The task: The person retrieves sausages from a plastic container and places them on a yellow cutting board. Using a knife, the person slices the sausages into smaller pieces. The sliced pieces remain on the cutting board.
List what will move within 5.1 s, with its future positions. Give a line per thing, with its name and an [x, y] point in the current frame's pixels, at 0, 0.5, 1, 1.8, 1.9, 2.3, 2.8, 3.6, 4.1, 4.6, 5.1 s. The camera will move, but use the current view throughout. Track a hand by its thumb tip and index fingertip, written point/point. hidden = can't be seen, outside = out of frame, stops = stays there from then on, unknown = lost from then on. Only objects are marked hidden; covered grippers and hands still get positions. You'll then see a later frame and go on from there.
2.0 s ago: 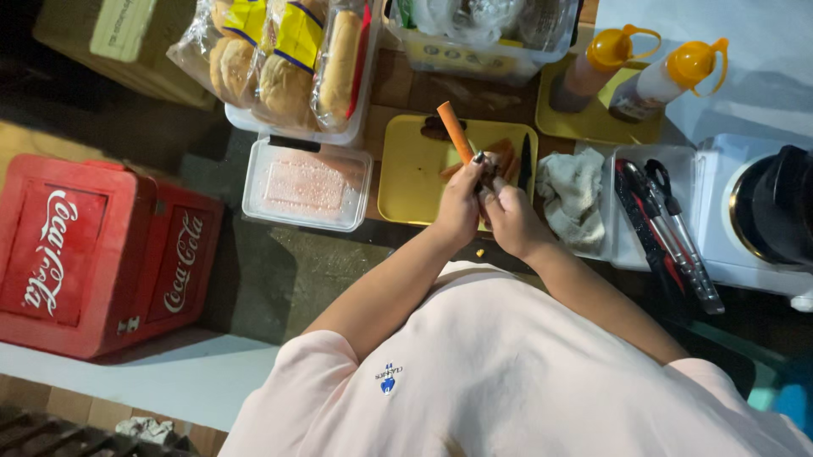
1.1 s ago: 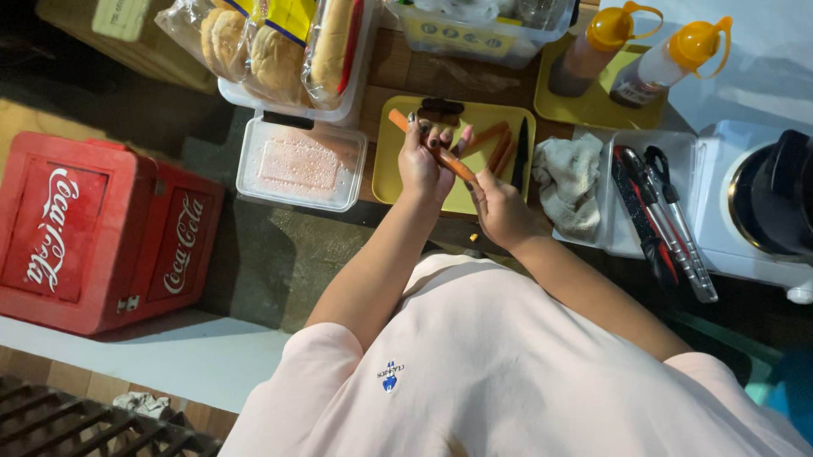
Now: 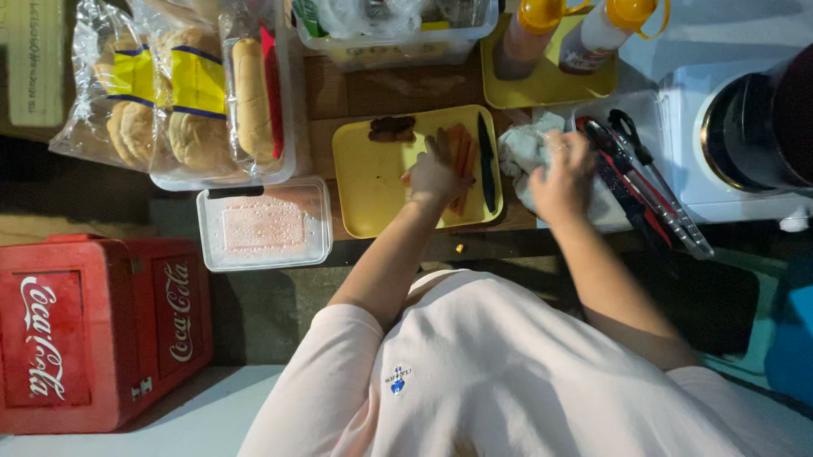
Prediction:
orange sausage: [434, 159] [391, 189] [454, 182] stops
orange sausage: [451, 140] [393, 177] stops
orange sausage: [460, 161] [399, 181] [396, 189] stops
orange sausage: [466, 176] [405, 191] [397, 201] stops
small black knife: [486, 163] [486, 163] [497, 165] [475, 185] [472, 187] [469, 191] [469, 190] [465, 180] [466, 194] [464, 189] [464, 187]
clear plastic sausage wrapper: [559, 131] [551, 153] stops
left hand: [473, 182]/[438, 128] [405, 198]/[396, 170] [457, 191]/[468, 162] [462, 190]/[455, 176] [460, 190]/[455, 175] [460, 193]/[455, 171] stops
right hand: [544, 173]/[551, 143] [457, 183]/[486, 161] [493, 188]/[505, 179] [479, 216]/[479, 186] [478, 219]/[478, 189] [475, 224]/[477, 192] [474, 225]/[478, 193] [471, 215]/[473, 185] [472, 229]/[474, 197] stops

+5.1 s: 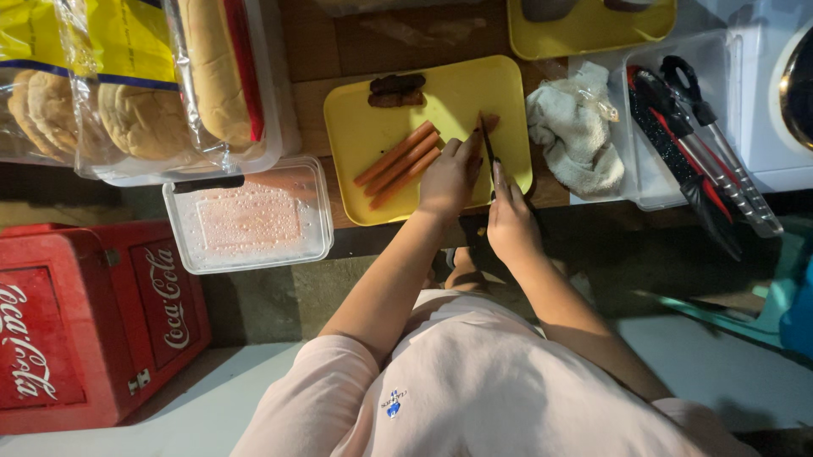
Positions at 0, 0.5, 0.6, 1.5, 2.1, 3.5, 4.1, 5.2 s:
small black knife: [490, 159] [490, 157] [490, 156] [482, 139] [490, 168] [482, 162] [484, 186] [482, 189]
left hand: [479, 160]/[479, 134] [478, 159]/[477, 132] [478, 159]/[477, 133] [476, 158]/[473, 137] [475, 162]/[468, 149] [473, 169]/[472, 152] [470, 171]/[466, 166] [468, 182]/[464, 166]
right hand: [496, 201]/[498, 163] [496, 201]/[498, 162] [497, 200]/[498, 162] [485, 185]/[486, 149] [493, 209]/[495, 169] [486, 206]/[489, 166] [488, 232]/[489, 193] [486, 229]/[488, 191]

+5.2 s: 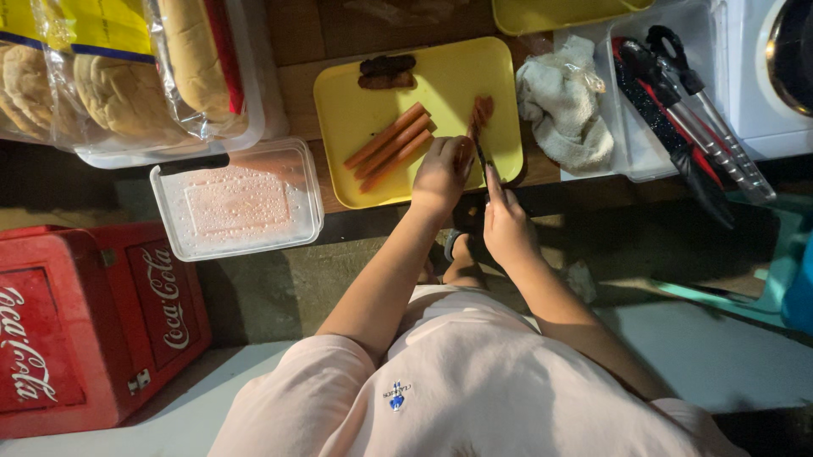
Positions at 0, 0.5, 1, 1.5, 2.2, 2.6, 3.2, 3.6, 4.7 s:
small black knife: [484, 164] [482, 164] [481, 158] [475, 156] [477, 156] [470, 142] [480, 165] [472, 163] [478, 172]
right hand: [489, 205]/[490, 166] [485, 205]/[488, 166] [485, 201]/[489, 161] [483, 196]/[484, 156] [480, 191]/[488, 156] [473, 177]/[481, 139] [487, 197]/[489, 163] [478, 197]/[481, 161] [488, 206]/[489, 174]

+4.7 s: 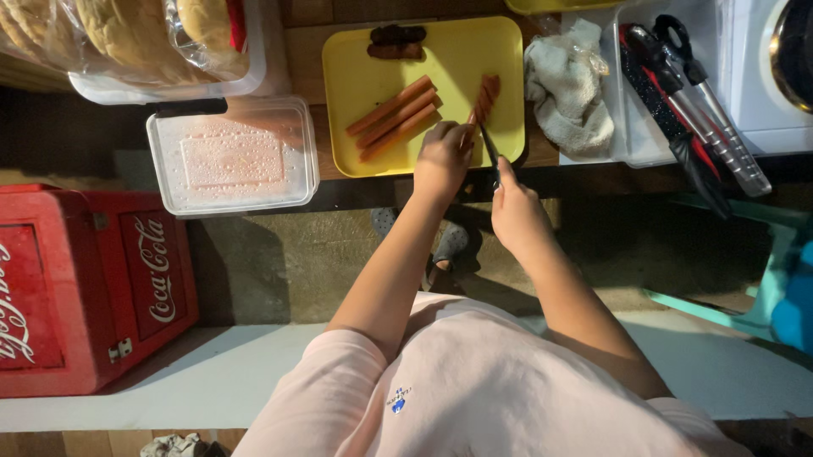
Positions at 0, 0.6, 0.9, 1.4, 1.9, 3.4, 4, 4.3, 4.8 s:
small black knife: [492, 154] [481, 147] [480, 147] [480, 149] [471, 131] [479, 151] [473, 149] [481, 163] [478, 152]
left hand: [470, 141]/[468, 128] [467, 141]/[465, 129] [467, 140]/[466, 130] [466, 142]/[465, 129] [464, 141]/[457, 133] [464, 147]/[462, 134] [460, 141]/[453, 132] [461, 144]/[451, 136] [462, 145]/[456, 138]
right hand: [498, 189]/[502, 156] [484, 186]/[491, 150] [480, 190]/[489, 154] [482, 190]/[490, 153] [474, 170]/[481, 132] [483, 189]/[487, 154] [478, 180]/[481, 147] [495, 193]/[494, 164] [487, 189]/[487, 153]

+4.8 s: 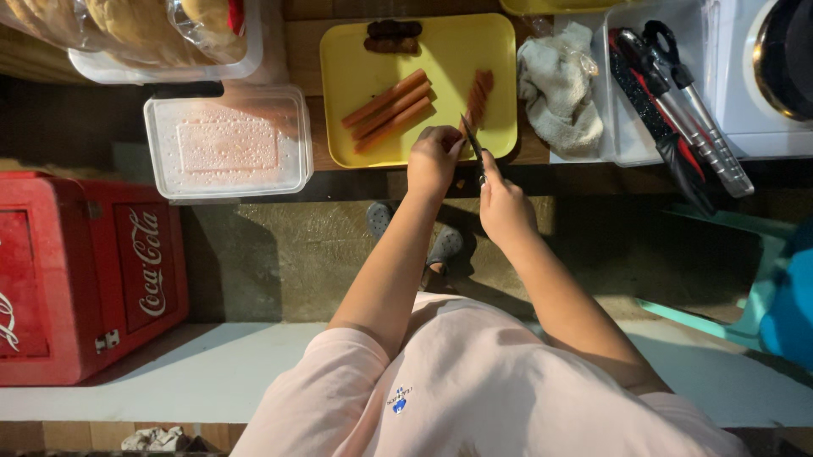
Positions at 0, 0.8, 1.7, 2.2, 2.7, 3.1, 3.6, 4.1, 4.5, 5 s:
orange sausage: [393, 124] [393, 124] [393, 124] [393, 124] [393, 124] [393, 124] [400, 127] [432, 119] [437, 111] [439, 105]
small black knife: [476, 150] [468, 142] [473, 151] [471, 153] [473, 155] [489, 156] [473, 153] [488, 139] [469, 125] [467, 112]
left hand: [461, 142]/[455, 136] [457, 142]/[455, 132] [457, 144]/[451, 135] [458, 144]/[451, 135] [455, 142]/[451, 134] [464, 133]/[463, 124] [407, 137]/[407, 114] [440, 120]/[433, 108] [443, 126]/[442, 107] [441, 127]/[446, 99]
right hand: [484, 186]/[485, 150] [473, 176]/[476, 142] [483, 188]/[483, 154] [480, 193]/[482, 158] [483, 190]/[483, 161] [506, 192]/[503, 161] [484, 190]/[485, 154] [489, 177]/[494, 137] [469, 162]/[476, 120] [467, 153]/[473, 112]

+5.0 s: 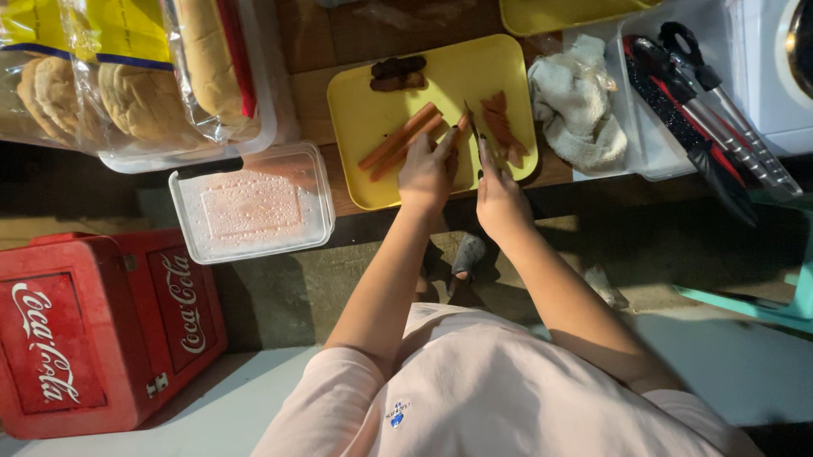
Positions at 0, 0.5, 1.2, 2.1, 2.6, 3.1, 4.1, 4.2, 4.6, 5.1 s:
small black knife: [478, 138] [475, 138] [478, 155] [464, 128] [479, 155] [468, 149] [474, 169] [473, 160] [468, 152] [471, 152]
right hand: [483, 179]/[484, 138] [475, 185]/[484, 144] [480, 196]/[487, 158] [461, 171]/[472, 128] [482, 197]/[487, 157] [469, 190]/[476, 147] [483, 206]/[485, 165] [479, 197]/[482, 154] stops

